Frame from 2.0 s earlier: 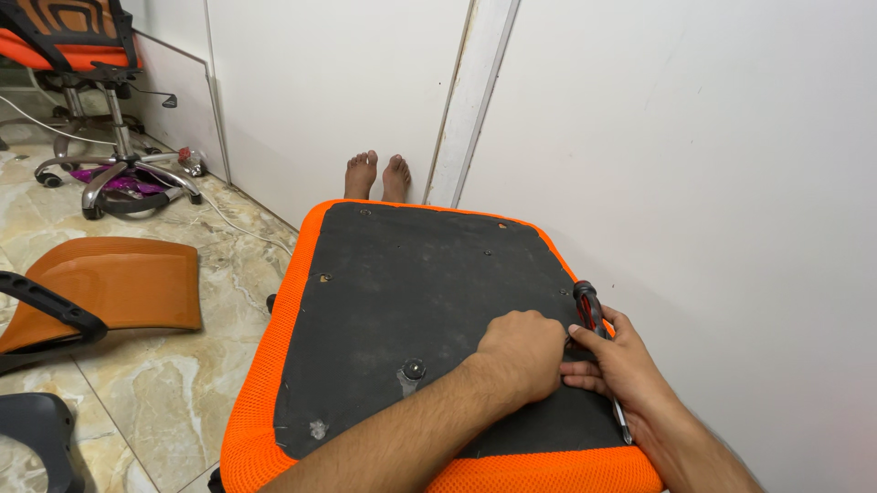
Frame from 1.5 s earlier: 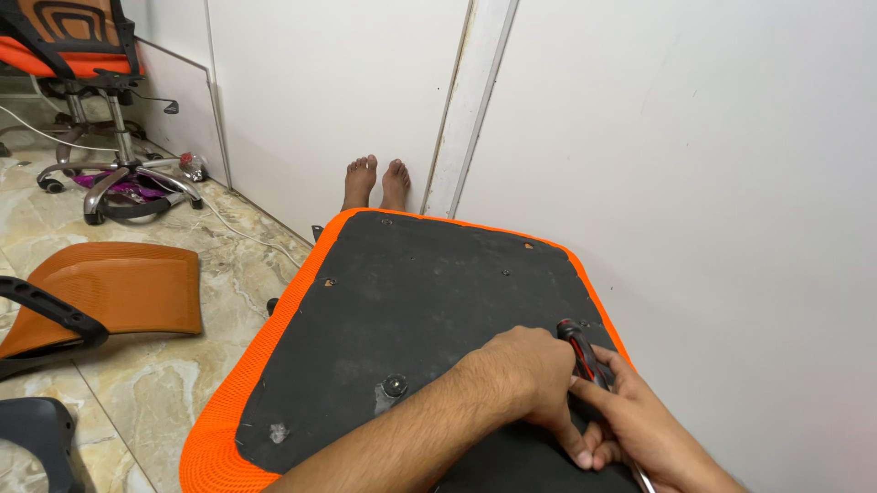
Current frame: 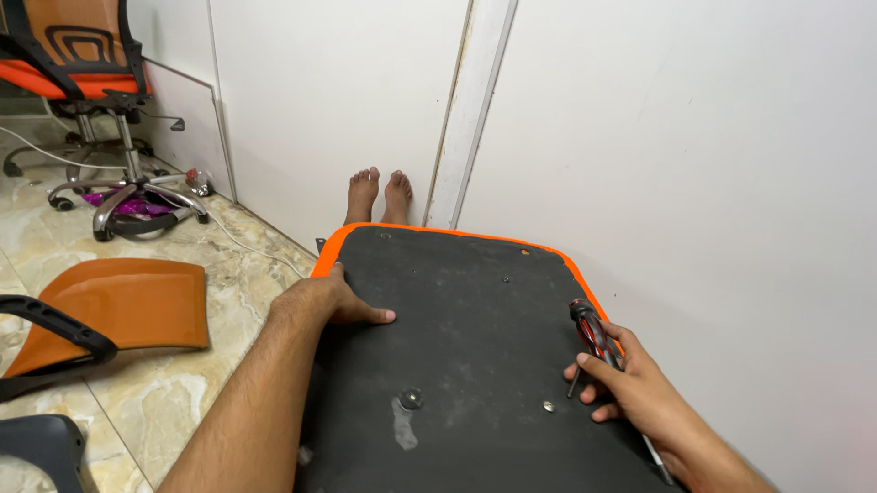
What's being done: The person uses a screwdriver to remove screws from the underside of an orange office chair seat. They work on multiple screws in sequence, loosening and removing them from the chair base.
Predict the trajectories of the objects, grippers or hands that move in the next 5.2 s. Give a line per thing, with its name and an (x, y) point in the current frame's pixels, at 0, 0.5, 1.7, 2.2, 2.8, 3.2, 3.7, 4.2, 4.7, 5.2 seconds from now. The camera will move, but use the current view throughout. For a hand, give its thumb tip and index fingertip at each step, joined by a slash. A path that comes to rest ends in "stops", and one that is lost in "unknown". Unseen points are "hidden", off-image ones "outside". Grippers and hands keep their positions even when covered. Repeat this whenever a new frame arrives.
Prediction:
orange chair seat with black underside: (459, 363) (490, 359) (507, 356) (506, 358) (505, 356) (495, 356) (507, 357) (498, 349) (488, 339) (459, 339)
red and black screwdriver: (603, 355) (577, 352) (462, 302) (460, 311) (521, 293) (606, 311) (645, 318) (652, 322) (646, 330) (633, 321)
black screw: (574, 381) (560, 382) (421, 324) (415, 327) (483, 311) (574, 319) (611, 324) (616, 331) (617, 349) hidden
left hand: (392, 321)/(340, 271) (423, 346)/(363, 296) (378, 323)/(403, 269) (393, 332)/(407, 299) (423, 330)/(417, 322) (419, 327)/(409, 315) (406, 305)/(405, 306) (388, 274)/(366, 256) (403, 273)/(355, 237) (614, 446)/(570, 372)
right hand: (580, 351)/(595, 332) (555, 351)/(565, 329) (429, 304)/(454, 274) (428, 314)/(451, 281) (496, 306)/(518, 268) (586, 321)/(598, 287) (626, 328)/(638, 298) (624, 331)/(632, 307) (617, 340)/(625, 309) (612, 330)/(621, 296)

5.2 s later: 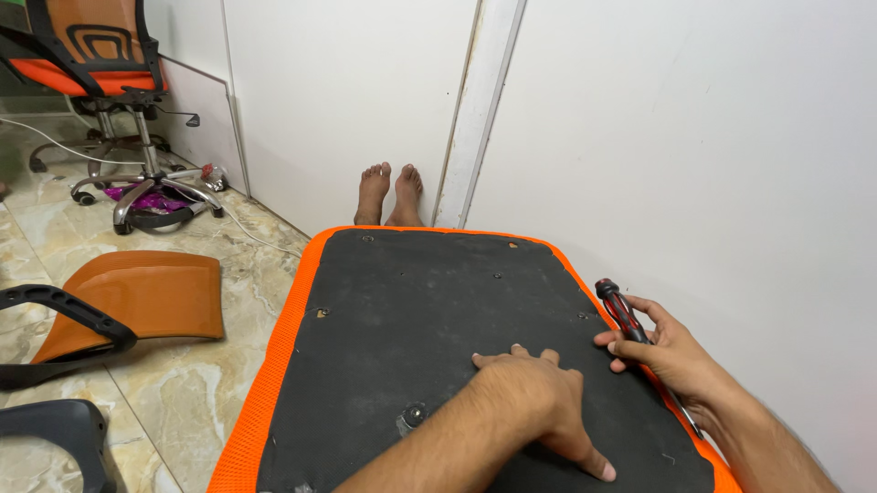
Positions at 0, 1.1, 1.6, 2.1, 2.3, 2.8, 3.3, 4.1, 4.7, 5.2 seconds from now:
orange chair seat with black underside: (445, 356) (444, 360) (444, 367) (440, 369) (441, 369) (440, 370) (437, 375) (442, 384) (456, 386) (452, 385)
red and black screwdriver: (634, 333) (640, 350) (637, 354) (628, 362) (626, 361) (617, 369) (623, 368) (594, 353) stops
black screw: hidden hidden (593, 364) (586, 372) (585, 373) (579, 386) (586, 394) (556, 372) stops
left hand: (610, 480)/(564, 391) outside/(568, 420) (554, 439)/(559, 405) (632, 485)/(616, 450) (630, 480)/(610, 441) (517, 403)/(511, 397) (534, 408)/(522, 400) (536, 418)/(508, 405) (403, 336)/(412, 330) (395, 346)/(398, 335)
right hand: (611, 344)/(621, 305) (611, 356)/(620, 314) (608, 363)/(619, 318) (601, 370)/(610, 325) (597, 370)/(607, 325) (586, 377)/(594, 332) (590, 380)/(600, 334) (563, 361)/(573, 318) stops

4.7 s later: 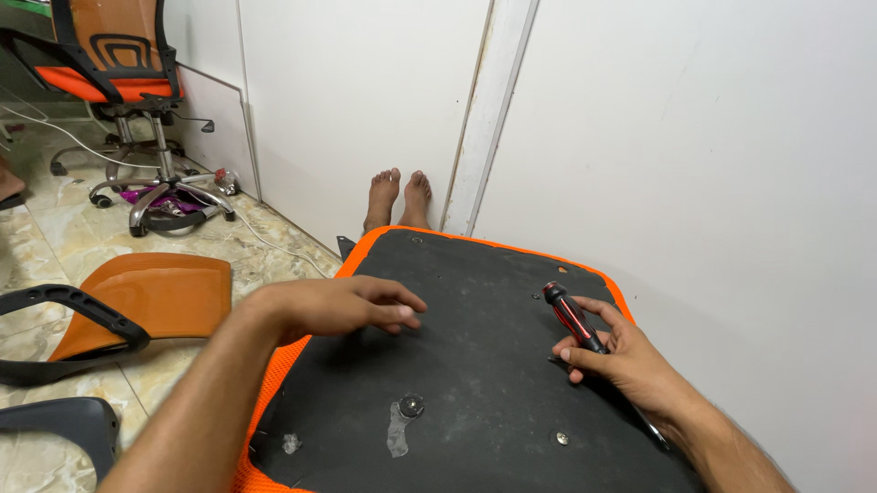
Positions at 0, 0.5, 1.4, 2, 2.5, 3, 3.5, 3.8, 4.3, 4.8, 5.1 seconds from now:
red and black screwdriver: (588, 340) (588, 339) (563, 356) (560, 356) (558, 354) (558, 352) (558, 355) (557, 352) (664, 301) (701, 302) (705, 308)
left hand: (409, 313)/(418, 310) (401, 322)/(404, 315) (396, 255)/(440, 283) (432, 416)/(446, 381) (309, 454)/(299, 463) (296, 426)/(342, 396) (441, 405)/(446, 389) (478, 394)/(469, 350) (520, 366)/(507, 350) (598, 379)/(587, 342) (597, 380)/(584, 343)
right hand: (558, 348)/(572, 310) (557, 345)/(570, 309) (544, 370)/(539, 314) (540, 370)/(538, 315) (537, 369)/(535, 315) (538, 367)/(536, 313) (540, 370)/(538, 315) (539, 369)/(536, 314) (647, 292)/(671, 273) (668, 288)/(660, 282) (670, 282)/(662, 281)

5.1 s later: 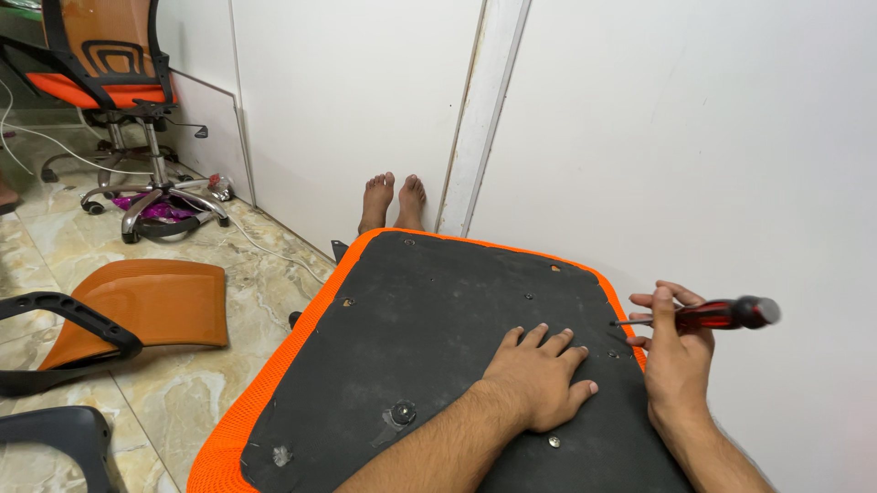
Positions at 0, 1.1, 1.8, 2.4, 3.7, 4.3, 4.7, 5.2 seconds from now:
red and black screwdriver: (699, 316) (697, 313) (691, 307) (655, 275) (660, 282) (665, 278) (673, 279) (681, 281)
left hand: (592, 388)/(580, 351) (647, 420)/(616, 361) (635, 417)/(612, 361) (629, 406)/(610, 355) (620, 394)/(621, 359) (622, 393)/(619, 361) (624, 392)/(618, 352) (610, 377)/(581, 325)
right hand: (664, 290)/(657, 289) (662, 294)/(659, 297) (656, 288)/(657, 287) (628, 273)/(625, 282) (637, 296)/(659, 291) (644, 294)/(655, 287) (649, 293)/(668, 287) (653, 296)/(671, 289)

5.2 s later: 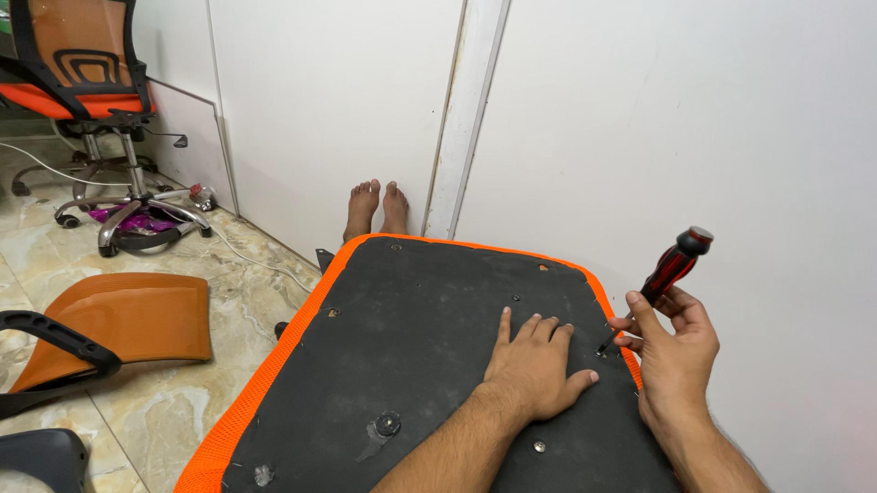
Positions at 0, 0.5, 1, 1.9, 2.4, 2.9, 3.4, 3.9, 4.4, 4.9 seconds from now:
red and black screwdriver: (659, 281) (651, 284) (640, 280) (656, 285) stops
left hand: (593, 378)/(565, 326) (606, 392)/(592, 326) (605, 393)/(594, 332) (612, 400)/(596, 332) stops
right hand: (633, 296)/(651, 288) (625, 298)/(645, 288) (619, 296)/(638, 286) (624, 296)/(650, 288) (635, 294)/(670, 281) (635, 297)/(667, 282) (637, 295)/(670, 279) (628, 297)/(663, 283) stops

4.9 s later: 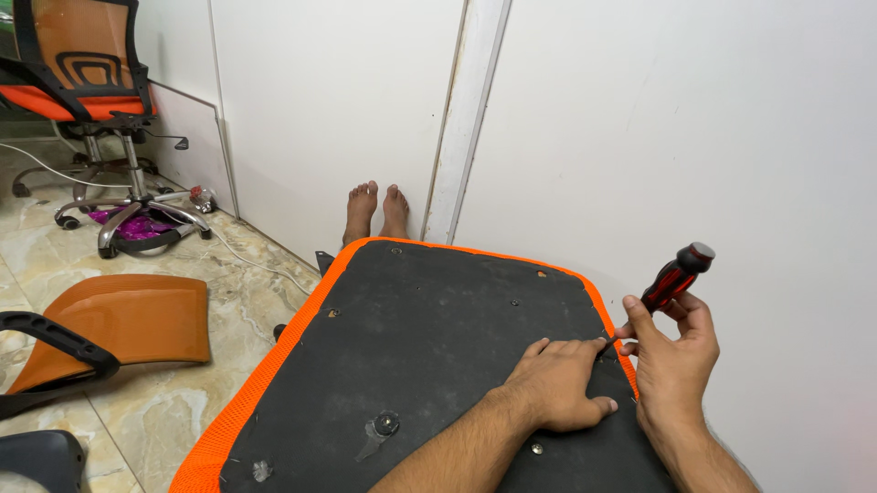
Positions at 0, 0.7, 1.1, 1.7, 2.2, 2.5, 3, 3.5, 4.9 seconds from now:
red and black screwdriver: (662, 290) (656, 282) (659, 285) (660, 285) (661, 286) (660, 290) (651, 291) (655, 287) (680, 314)

